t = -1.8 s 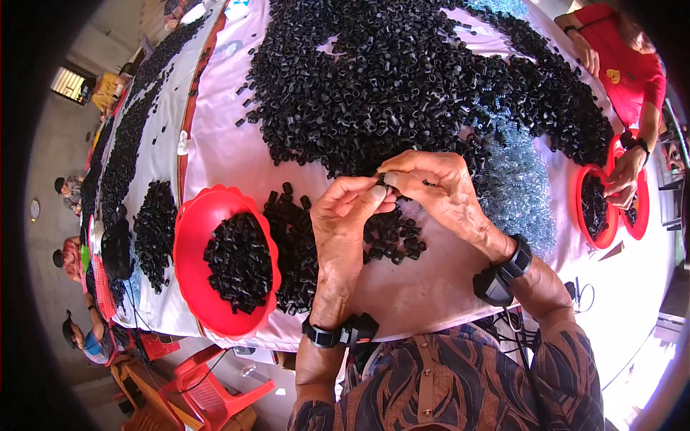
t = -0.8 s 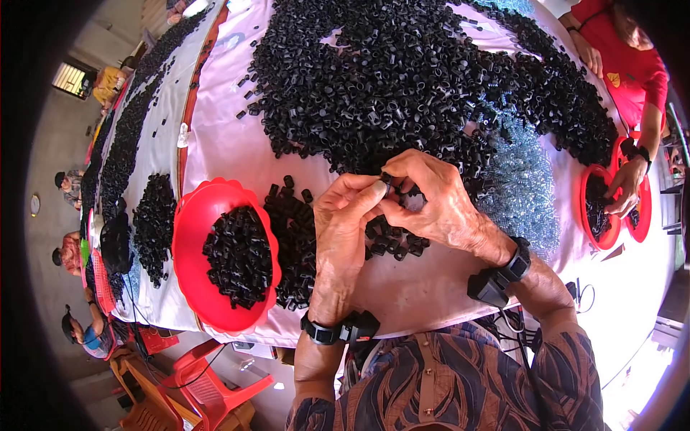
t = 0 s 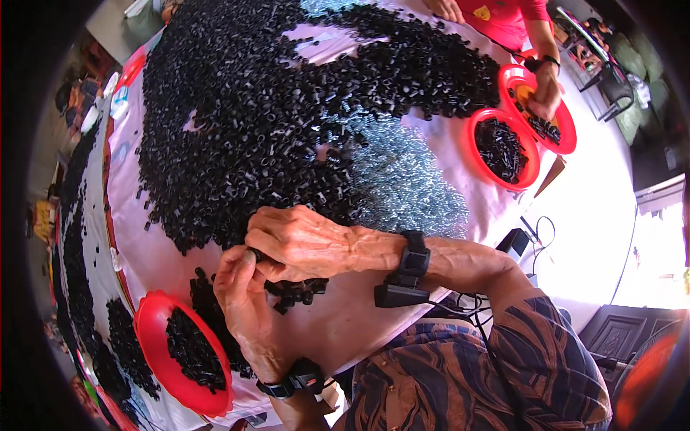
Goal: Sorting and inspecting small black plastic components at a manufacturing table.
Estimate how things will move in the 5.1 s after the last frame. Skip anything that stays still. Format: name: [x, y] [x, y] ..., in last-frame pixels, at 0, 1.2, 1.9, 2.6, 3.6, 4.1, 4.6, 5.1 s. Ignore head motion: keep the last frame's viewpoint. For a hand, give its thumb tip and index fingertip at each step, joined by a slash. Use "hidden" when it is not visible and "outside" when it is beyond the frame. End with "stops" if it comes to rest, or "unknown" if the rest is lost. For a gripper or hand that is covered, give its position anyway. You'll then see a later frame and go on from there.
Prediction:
small black plastic cap: [257, 254] [233, 258] [255, 241] [179, 278] hidden hidden hidden hidden
small black plastic cap: hidden hidden hidden hidden [257, 263] [238, 260] [248, 256] [246, 252]
left hand: [246, 256]/[248, 251] [222, 255]/[226, 250] [245, 248]/[247, 241] [181, 289]/[170, 273] [266, 264]/[260, 251] [235, 270]/[229, 259] [244, 264]/[244, 250] [239, 260]/[235, 250]
right hand: [268, 260]/[266, 245] [252, 269]/[255, 249] [262, 248]/[256, 226] [262, 226]/[257, 202] [285, 225]/[282, 220] [301, 252]/[284, 247] [305, 255]/[291, 250] [279, 239]/[272, 234]

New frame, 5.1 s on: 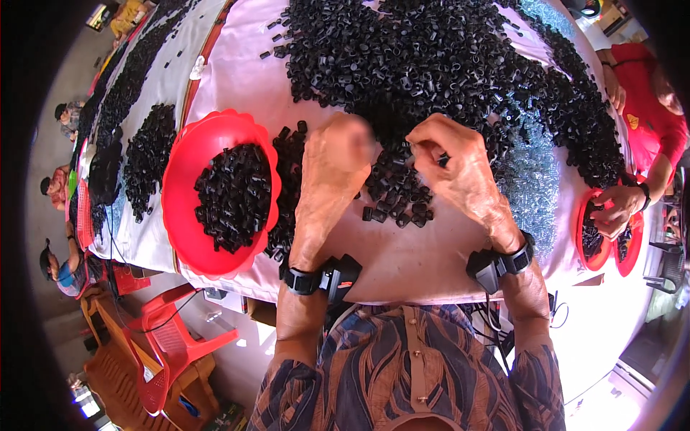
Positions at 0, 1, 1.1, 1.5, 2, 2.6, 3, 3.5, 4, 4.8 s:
small black plastic cap: [373, 141] [392, 129] [398, 132] [410, 135] [408, 136] [372, 118] [367, 119] [376, 125] [387, 131] [391, 134]
left hand: [358, 144]/[361, 133] [380, 128]/[387, 120] [382, 130]/[389, 127] [400, 141]/[405, 133] [403, 141]/[406, 133] [361, 124]/[369, 122] [359, 125]/[365, 122] [367, 130]/[371, 127] [380, 137]/[383, 129] [384, 139]/[386, 130]
right hand: [420, 155]/[421, 145] [424, 138]/[421, 127] [422, 137]/[420, 129] [423, 135]/[424, 128] [420, 138]/[423, 135] [440, 159]/[433, 156] [444, 161]/[439, 158] [427, 183]/[428, 181] [433, 179]/[432, 169] [425, 132]/[419, 124]

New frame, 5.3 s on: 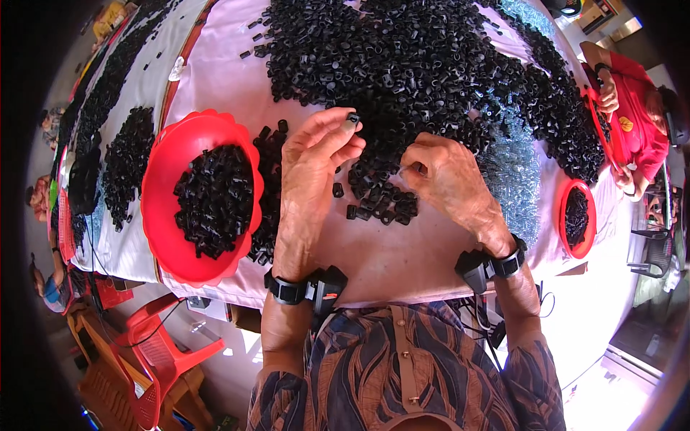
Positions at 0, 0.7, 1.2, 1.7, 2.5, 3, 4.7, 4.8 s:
small black plastic cap: [354, 117] [364, 127] [395, 143] [393, 144] [390, 142] [394, 147] hidden hidden
left hand: [346, 126]/[349, 112] [358, 133]/[358, 121] [385, 150]/[388, 139] [388, 149]/[389, 139] [382, 150]/[384, 139] [382, 149]/[387, 149] [330, 201]/[343, 182] [331, 203]/[343, 184]
right hand: [409, 174]/[417, 172] [401, 182]/[399, 176] [408, 139]/[405, 128] [410, 140]/[413, 137] [399, 151]/[401, 131] [392, 165]/[404, 139] [425, 132]/[421, 120] [423, 135]/[419, 123]

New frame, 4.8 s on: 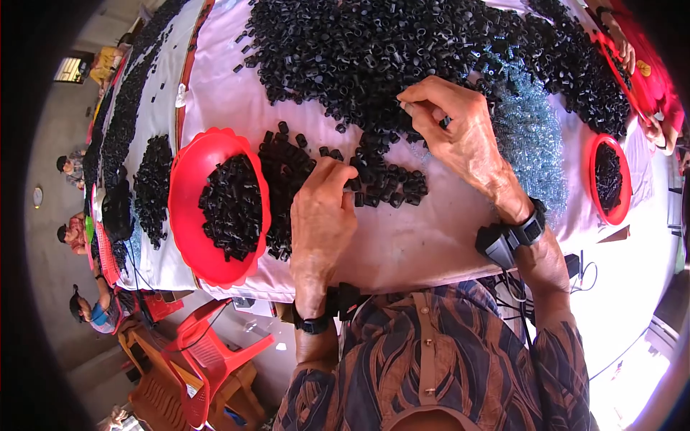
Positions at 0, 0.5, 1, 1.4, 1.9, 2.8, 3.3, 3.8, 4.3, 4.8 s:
small black plastic cap: hidden hidden [357, 160] [374, 123] [397, 125] [388, 126] [350, 113] [352, 111] [352, 112] [360, 114]
left hand: [341, 193]/[349, 173] [333, 191]/[338, 174] [349, 160]/[355, 142] [366, 133]/[365, 113] [387, 134]/[385, 117] [387, 134]/[384, 120] [343, 119]/[344, 104] [346, 120]/[347, 105] [347, 120]/[348, 106] [355, 120]/[356, 106]
right hand: [418, 109]/[410, 97] [414, 136]/[412, 136] [417, 164]/[413, 157] [416, 124]/[416, 114] [409, 111]/[406, 105] [403, 127]/[398, 119] [421, 154]/[423, 147] [405, 156]/[410, 150] [400, 160]/[405, 153] [408, 152]/[404, 139]

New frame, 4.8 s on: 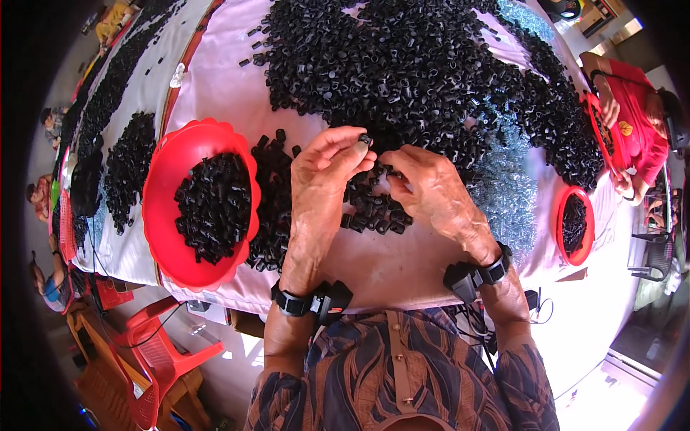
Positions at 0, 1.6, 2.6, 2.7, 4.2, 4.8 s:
small black plastic cap: [365, 140] [393, 157] [393, 158] [393, 159] hidden hidden
left hand: [360, 145]/[362, 131] [388, 165]/[388, 154] [386, 162]/[389, 160] [386, 163]/[390, 160] [375, 130]/[369, 119] [360, 139]/[359, 128]
right hand: [398, 183]/[397, 170] [401, 156]/[400, 147] [392, 175]/[405, 154] [392, 175]/[405, 154] [404, 188]/[405, 179] [398, 187]/[397, 180]

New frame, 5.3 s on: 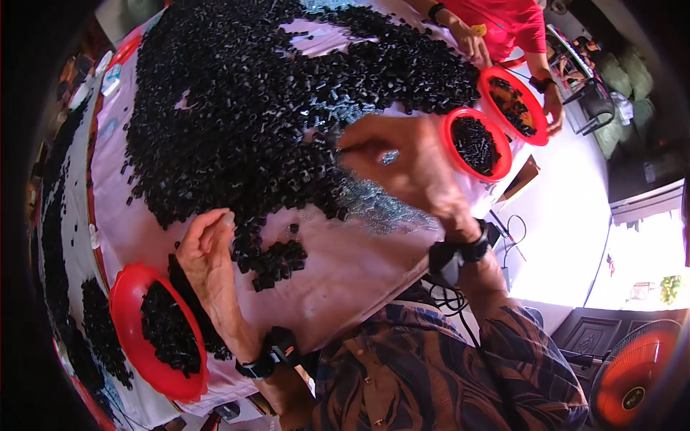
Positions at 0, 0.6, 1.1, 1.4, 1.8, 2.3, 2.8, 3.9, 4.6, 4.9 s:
left hand: [225, 221]/[226, 215] [224, 221]/[220, 214] [221, 216]/[219, 211] [213, 219]/[214, 216] [202, 272]/[202, 262] [228, 272]/[223, 257] [218, 279]/[217, 269] [220, 275]/[216, 264] [225, 268]/[221, 259] [209, 272]/[204, 260]
right hand: [353, 161]/[346, 148] [470, 125]/[471, 123] [286, 218]/[285, 209] [302, 285]/[279, 281] [296, 262]/[268, 260] [258, 212]/[256, 208] [258, 207]/[257, 202] [258, 202]/[260, 199] [263, 206]/[263, 199] [265, 205]/[263, 198]

